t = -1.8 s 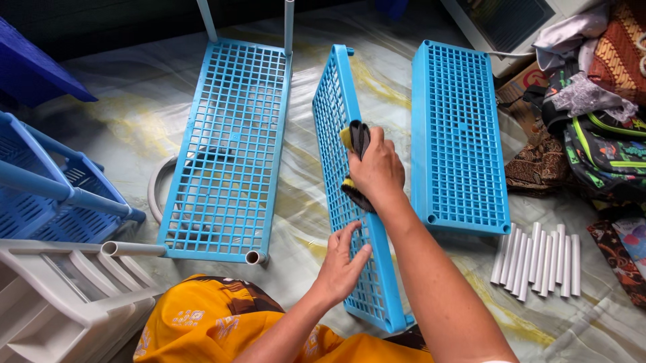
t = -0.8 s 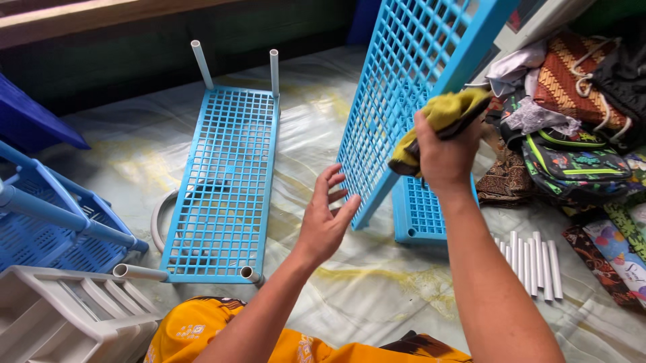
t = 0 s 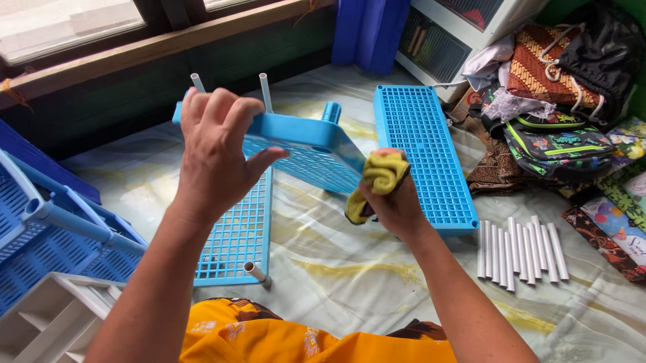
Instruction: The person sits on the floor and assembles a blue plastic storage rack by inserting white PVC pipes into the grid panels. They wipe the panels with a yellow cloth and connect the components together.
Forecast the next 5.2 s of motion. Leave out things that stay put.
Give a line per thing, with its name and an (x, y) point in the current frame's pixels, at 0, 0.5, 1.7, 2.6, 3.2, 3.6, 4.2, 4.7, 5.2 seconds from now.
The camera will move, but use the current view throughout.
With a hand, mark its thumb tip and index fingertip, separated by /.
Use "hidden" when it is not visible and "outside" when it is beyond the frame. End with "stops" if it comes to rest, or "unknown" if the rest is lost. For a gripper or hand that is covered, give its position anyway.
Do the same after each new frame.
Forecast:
blue plastic grid panel: (303, 151) (317, 198) (323, 182) (346, 195) (335, 178) stops
yellow and black cloth: (378, 182) (371, 180) (359, 287) (395, 267) (343, 283) (339, 231) (332, 199) (330, 142) (336, 214)
left hand: (291, 154)/(262, 112) (312, 227)/(300, 216) (335, 235)/(308, 193) (328, 290)/(341, 293) (353, 292)/(332, 249) (347, 302)/(331, 250) (349, 300)/(328, 252) (348, 300)/(327, 252) (351, 306)/(331, 254)
right hand: (364, 183)/(376, 161) (370, 186)/(368, 166) (363, 296)/(356, 276) (381, 268)/(395, 248) (333, 296)/(349, 268) (340, 236)/(346, 223) (334, 205)/(342, 196) (332, 144)/(342, 139) (336, 221)/(345, 214)

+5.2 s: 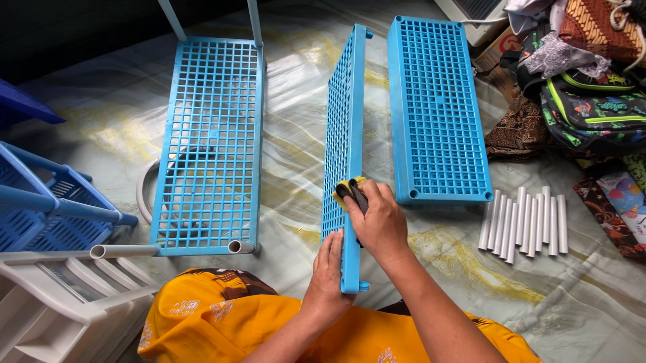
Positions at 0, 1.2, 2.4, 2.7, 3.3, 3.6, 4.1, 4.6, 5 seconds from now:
blue plastic grid panel: (345, 146) (364, 182) (353, 177) (362, 175) (418, 166) (415, 163) (380, 157) (394, 161) (386, 153)
yellow and black cloth: (351, 194) (432, 187) (466, 177) stops
blue grid panel with white pipe legs: (213, 139) (213, 139) (213, 139) (213, 139) (203, 137) (209, 134) (251, 137) (270, 142) (277, 144)
left hand: (355, 287)/(337, 232) (324, 244)/(324, 239) (320, 247)/(317, 234) (254, 262)/(277, 259) (189, 226)/(187, 223) (205, 235)/(184, 232) (250, 256)/(236, 256) (273, 263)/(256, 263) (390, 331)/(372, 288)
right hand: (347, 197)/(358, 189) (418, 189)/(436, 176) (413, 257)/(403, 247) (424, 258)/(408, 255) (419, 254)/(393, 249) (404, 241)/(377, 239) (379, 242)/(364, 233) (362, 252)/(367, 236) (374, 247)/(379, 226)

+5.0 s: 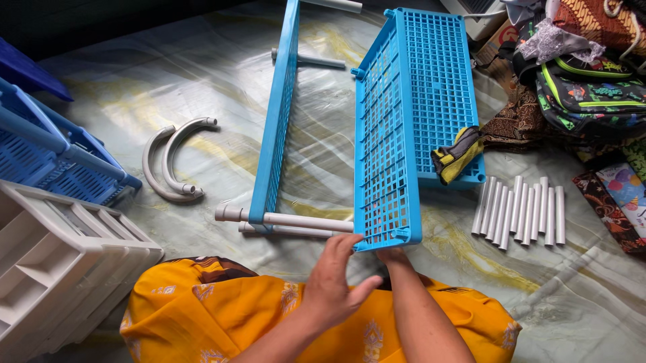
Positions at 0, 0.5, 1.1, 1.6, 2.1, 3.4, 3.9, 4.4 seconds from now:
blue plastic grid panel: (386, 136) (386, 124) (384, 127) (386, 134) (384, 142) (369, 124) stops
blue grid panel with white pipe legs: (278, 111) (278, 111) (278, 111) (274, 123) (275, 127) (271, 118) stops
left hand: (373, 281)/(358, 240) (396, 244)/(393, 225) (370, 260)/(367, 230) (346, 245)/(330, 239) (342, 245)/(330, 233) (341, 245)/(325, 239) (341, 252)/(332, 230) (342, 248)/(344, 234)
right hand: (371, 225)/(377, 207) (385, 211)/(377, 208) (389, 208)/(379, 203) (388, 208)/(382, 200) (385, 211)/(376, 205) (384, 216)/(376, 206) stops

